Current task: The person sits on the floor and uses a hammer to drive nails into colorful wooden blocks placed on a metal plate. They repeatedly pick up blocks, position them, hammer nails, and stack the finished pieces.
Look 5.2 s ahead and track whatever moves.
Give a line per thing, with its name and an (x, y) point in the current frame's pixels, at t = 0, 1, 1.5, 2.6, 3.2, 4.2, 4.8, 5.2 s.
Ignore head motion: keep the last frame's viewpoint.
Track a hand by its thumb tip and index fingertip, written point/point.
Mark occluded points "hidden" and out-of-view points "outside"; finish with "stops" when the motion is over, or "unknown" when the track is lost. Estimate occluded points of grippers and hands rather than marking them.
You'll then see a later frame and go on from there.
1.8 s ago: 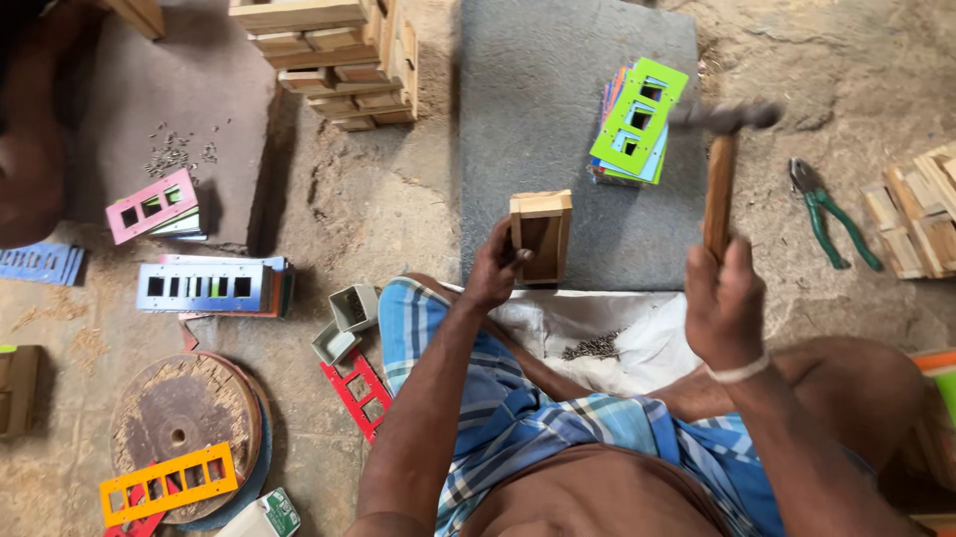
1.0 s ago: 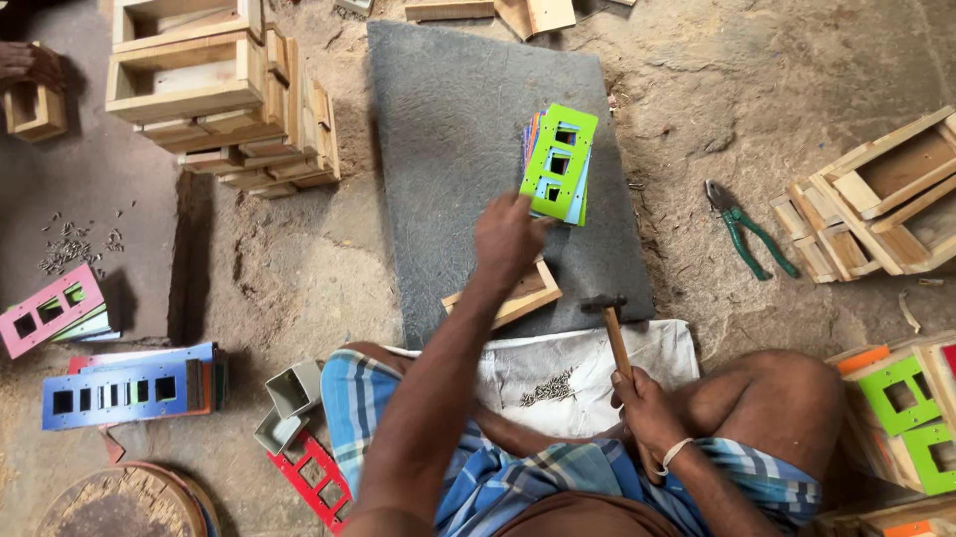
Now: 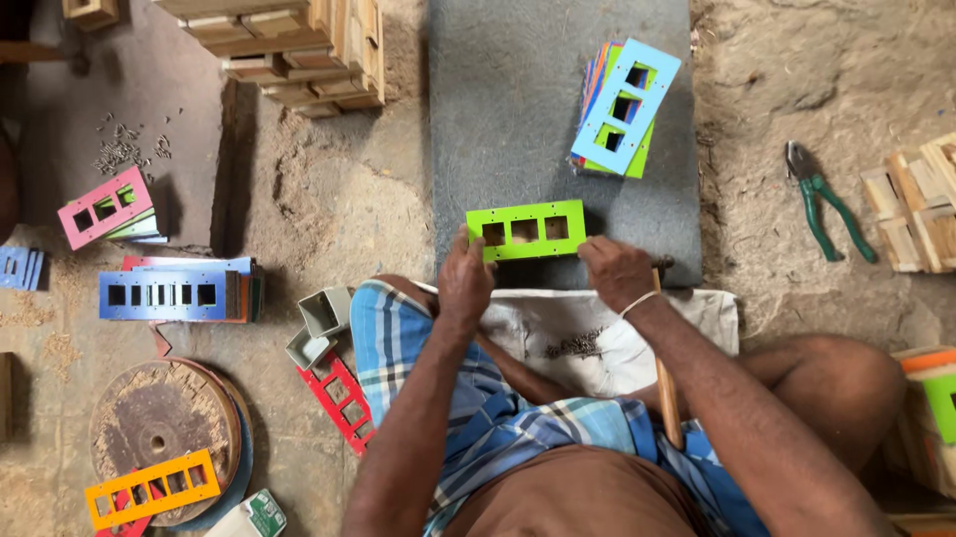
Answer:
hammer with wooden handle: (662, 336) (659, 317) (654, 309) (655, 303) (771, 233) (654, 306) (638, 294) (634, 275)
left hand: (493, 264)/(482, 237) (581, 340)/(592, 330) (567, 345)/(585, 335) (562, 257)/(554, 227) (564, 263)/(548, 215) (535, 238)/(523, 205) (559, 255)/(550, 225) (560, 256)/(551, 221)
right hand: (592, 252)/(589, 254) (646, 367)/(669, 329) (642, 356)/(642, 353) (652, 355)/(650, 360) (727, 346)/(729, 332) (646, 358)/(649, 376) (642, 357)/(648, 369) (652, 343)/(667, 349)

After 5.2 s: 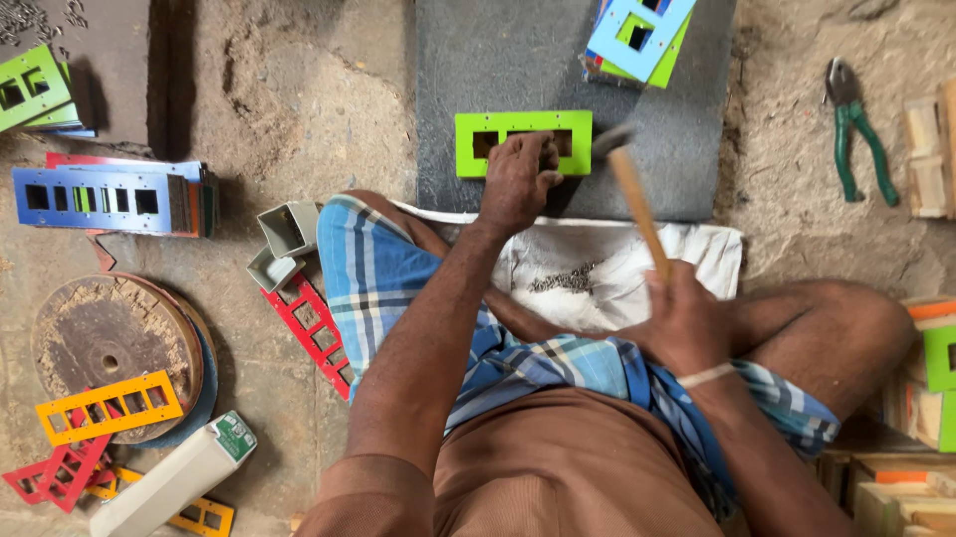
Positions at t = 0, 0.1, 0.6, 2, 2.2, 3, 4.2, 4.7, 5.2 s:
hammer with wooden handle: (638, 201) (747, 158) (710, 185) (583, 206) (553, 203) (675, 214) (545, 200) (657, 234) (642, 228)
green three-hole cover plate: (523, 143) (523, 143) (526, 141) (536, 139) (537, 139) (539, 140) (525, 178) (521, 164) (506, 136)
left hand: (557, 178)/(551, 135) (555, 182)/(548, 128) (540, 182)/(556, 138) (503, 177)/(495, 136) (505, 176)/(495, 135) (513, 156)/(495, 108) (474, 166)/(471, 148) (511, 160)/(521, 133) (525, 168)/(554, 122)
right hand: (650, 277)/(664, 284) (710, 284)/(720, 284) (682, 284)/(695, 280) (598, 282)/(611, 279) (585, 269)/(605, 270) (639, 293)/(650, 279) (572, 250)/(594, 240) (644, 275)/(644, 292) (626, 268)/(629, 284)

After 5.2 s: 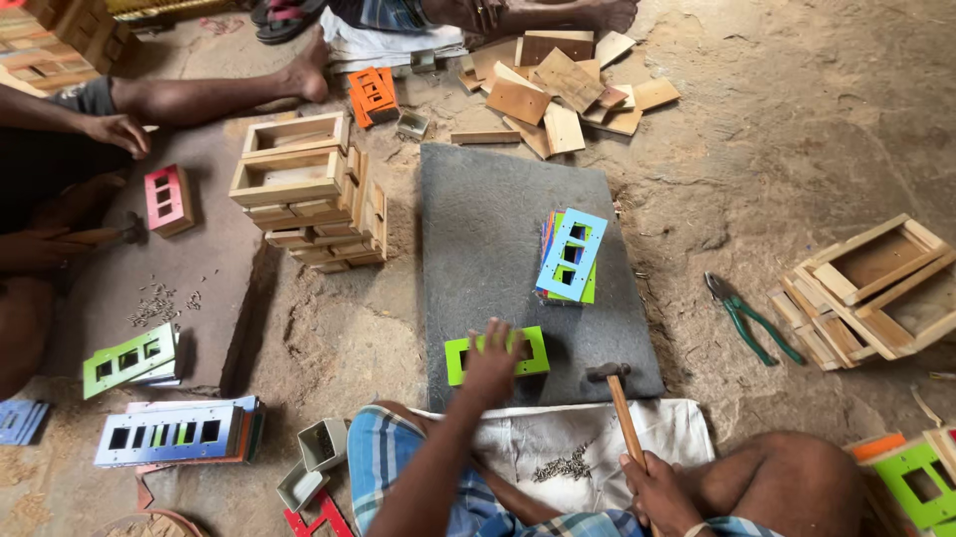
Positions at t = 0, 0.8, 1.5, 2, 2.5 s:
hammer with wooden handle: (624, 418) (622, 426) (625, 415) (601, 391) (611, 373)
left hand: (514, 378)/(529, 340) (560, 460)/(560, 455) (536, 385)/(529, 361) (537, 389)/(522, 354) (513, 378)/(517, 333)
right hand: (622, 458)/(629, 475) (615, 470)/(619, 479) (633, 465)/(632, 479) (636, 457)/(647, 454) (625, 439)/(641, 438)

